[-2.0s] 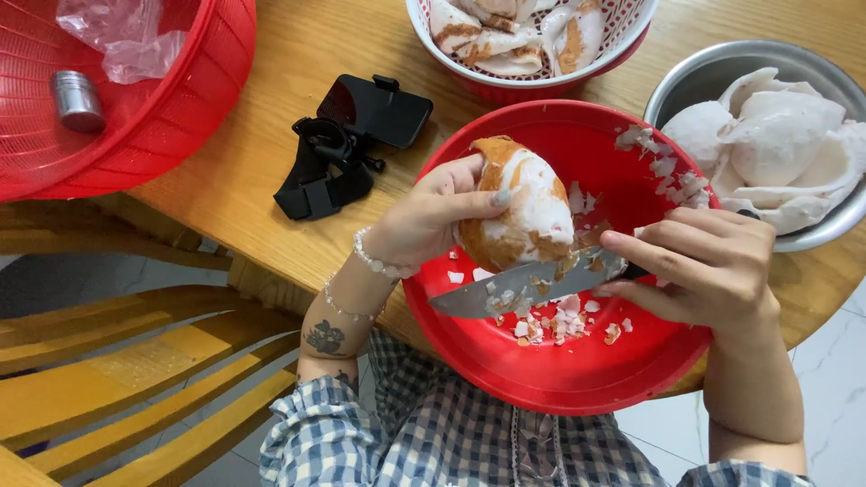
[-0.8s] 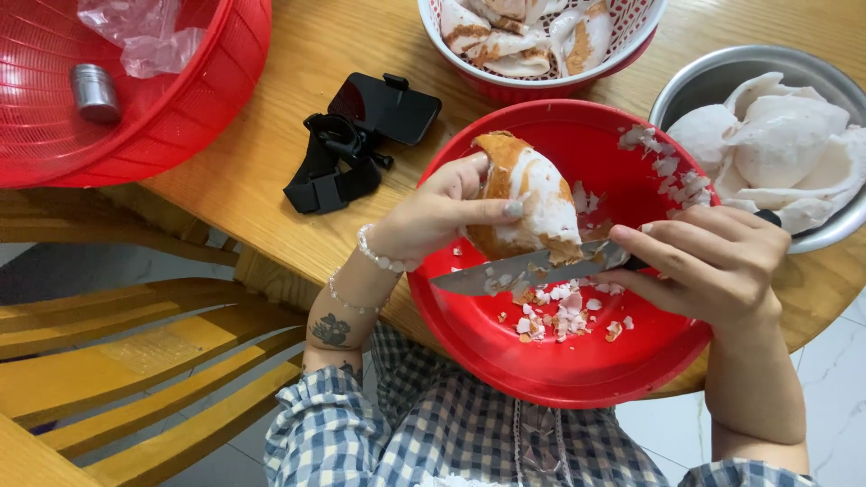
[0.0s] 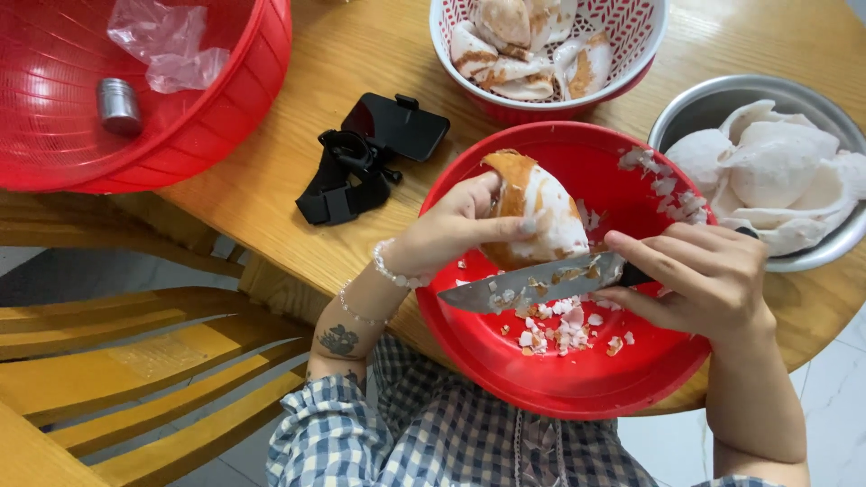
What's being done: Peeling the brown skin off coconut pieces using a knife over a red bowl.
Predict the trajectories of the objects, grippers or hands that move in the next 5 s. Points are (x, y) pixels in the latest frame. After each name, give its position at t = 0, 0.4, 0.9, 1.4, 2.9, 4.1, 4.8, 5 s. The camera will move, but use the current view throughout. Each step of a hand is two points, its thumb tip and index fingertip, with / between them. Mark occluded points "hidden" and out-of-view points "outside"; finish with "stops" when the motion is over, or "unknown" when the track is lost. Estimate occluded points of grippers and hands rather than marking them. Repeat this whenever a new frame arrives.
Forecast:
black-handled kitchen knife: (582, 275) (583, 268) (579, 276) (583, 270) (590, 272) (589, 257) (587, 257) (584, 264)
left hand: (529, 226)/(545, 189) (538, 244)/(553, 211) (534, 224)/(546, 196) (528, 220)/(543, 187) (523, 197)/(530, 166) (521, 212)/(538, 172) (526, 217)/(542, 177) (531, 227)/(546, 188)
right hand: (593, 289)/(611, 237) (597, 279)/(615, 235) (593, 288)/(605, 239) (594, 286)/(618, 229) (605, 284)/(616, 235) (600, 276)/(619, 222) (598, 276)/(621, 217) (591, 281)/(614, 223)

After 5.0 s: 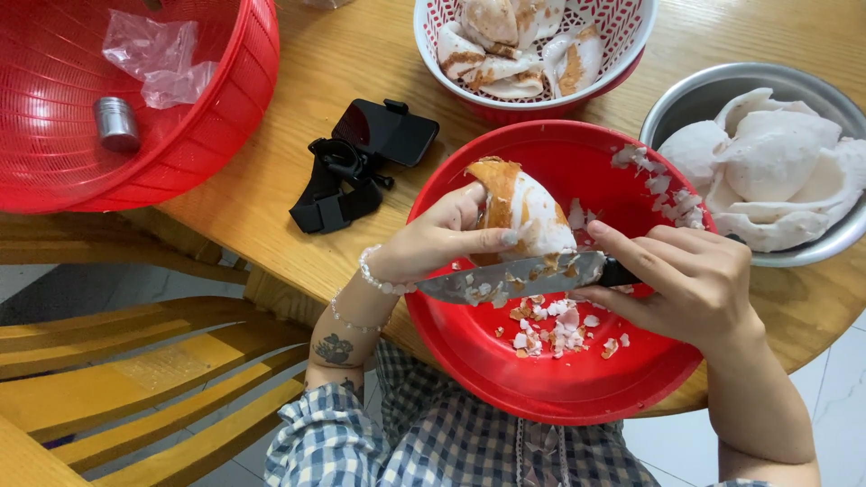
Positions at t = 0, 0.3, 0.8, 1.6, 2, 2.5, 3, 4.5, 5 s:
partly peeled coconut piece: (521, 214) (516, 209) (519, 220) (515, 211) (505, 205) (492, 187) stops
black-handled kitchen knife: (566, 272) (571, 267) (563, 285) (577, 263) (578, 290) (551, 283) (550, 292) stops
left hand: (510, 236)/(528, 193) (504, 230)/(525, 191) (508, 234)/(529, 192) (508, 238)/(532, 207) (491, 204)/(510, 172) (475, 177)/(496, 151) (475, 175)/(495, 149) (479, 176)/(498, 155) (479, 178)/(498, 156)
right hand: (574, 288)/(594, 229) (582, 289)/(602, 228) (577, 300)/(588, 243) (586, 286)/(612, 222) (596, 318)/(579, 250) (590, 324)/(577, 257) outside/(345, 448) outside/(329, 434) outside/(366, 444)

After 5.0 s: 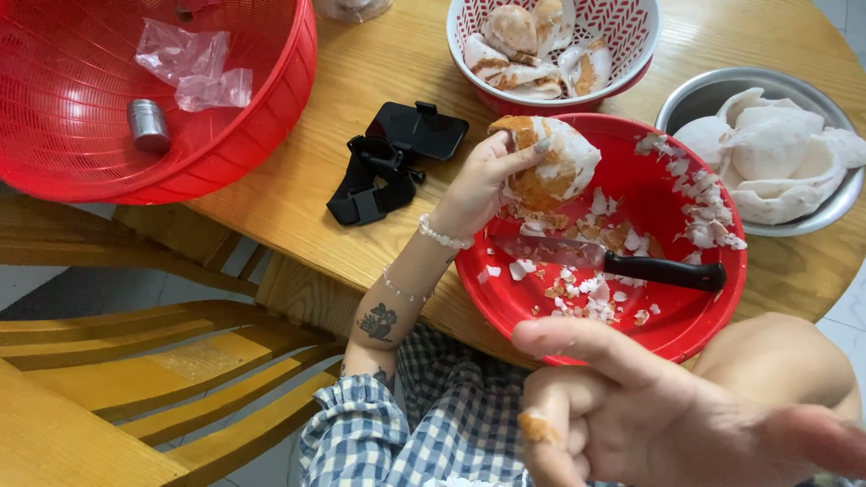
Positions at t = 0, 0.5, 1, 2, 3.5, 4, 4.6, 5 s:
left hand: (541, 151)/(551, 135) (544, 150)/(555, 136) (538, 155)/(546, 138) (541, 159)/(542, 139) (547, 176)/(546, 143) stops
right hand: (848, 427)/(520, 335) (844, 408)/(535, 318) outside/(324, 389) unknown

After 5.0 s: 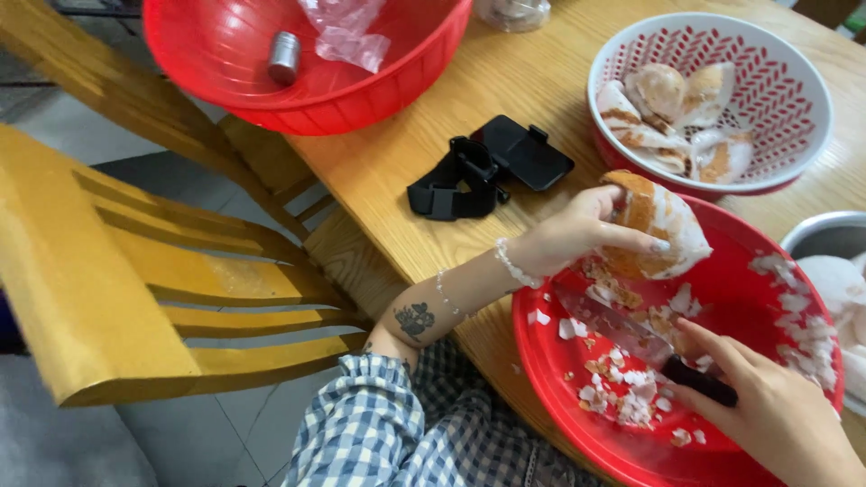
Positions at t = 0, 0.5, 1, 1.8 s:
black-handled kitchen knife: (658, 354) (658, 354) (656, 355) (678, 325)
right hand: (673, 392)/(681, 323) (674, 388)/(684, 318) (692, 393)/(695, 320) (505, 464)/(419, 387)

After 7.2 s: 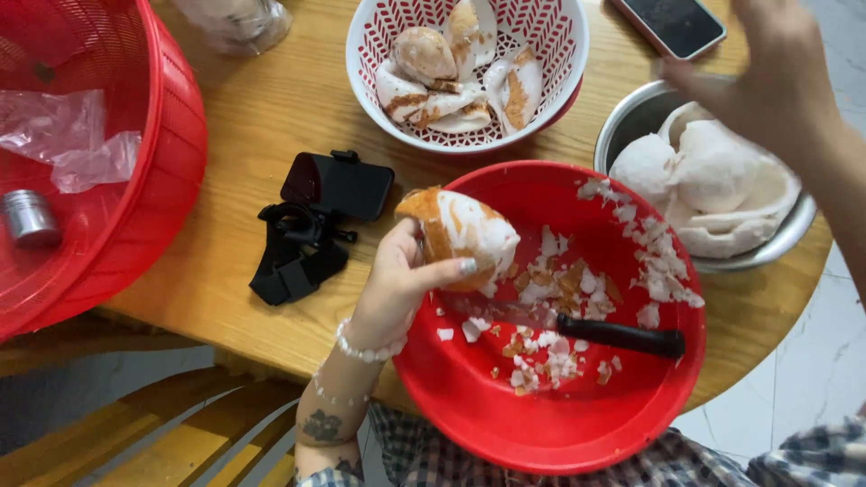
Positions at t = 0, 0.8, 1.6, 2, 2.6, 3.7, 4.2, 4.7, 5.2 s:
partly peeled coconut piece: (464, 241) (467, 256) (467, 247) (462, 293) (464, 305) (456, 331) (459, 336) (471, 337) (476, 325)
black-handled kitchen knife: (549, 321) (561, 342) (603, 298) (560, 340) (548, 338) (533, 357) (542, 371) (547, 361) (557, 367)
left hand: (468, 265)/(455, 213) (471, 274)/(458, 219) (443, 272)/(446, 203) (445, 322)/(456, 263) (461, 332)/(478, 289) (471, 362)/(489, 329) (486, 382)/(506, 347) (495, 392)/(512, 343) (495, 377)/(508, 335)

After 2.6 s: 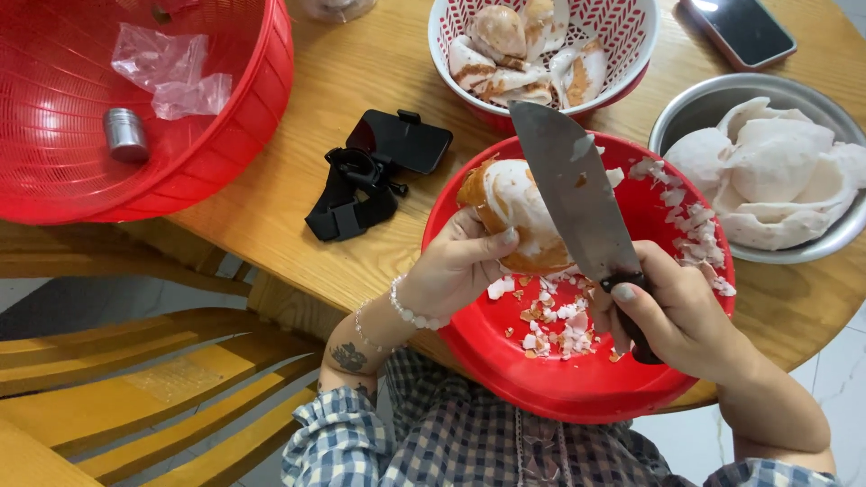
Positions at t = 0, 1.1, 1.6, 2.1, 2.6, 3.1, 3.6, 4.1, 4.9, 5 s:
partly peeled coconut piece: (518, 214) (509, 230) (513, 232) (522, 239) (526, 234) (528, 236) (519, 232) (520, 238) (514, 246) (517, 246)
black-handled kitchen knife: (597, 237) (580, 251) (589, 256) (596, 244) (605, 247) (609, 255) (603, 244) (601, 252) (582, 270) (588, 262)
left hand: (512, 236)/(533, 203) (519, 259)/(540, 231) (532, 274)/(554, 249) (537, 288)/(559, 251) (537, 281)/(553, 250) (537, 282)/(553, 251) (533, 277)/(544, 250) (538, 286)/(554, 257) (544, 297)/(561, 272) (544, 300)/(560, 276)
right hand: (621, 283)/(599, 278) (602, 303)/(589, 332) (600, 319)/(573, 345) (609, 301)/(580, 336) (600, 321)/(568, 349) (598, 328)/(566, 349) (592, 320)/(593, 330) (588, 327)/(577, 334) (582, 340)/(592, 346) (586, 337)/(585, 346)

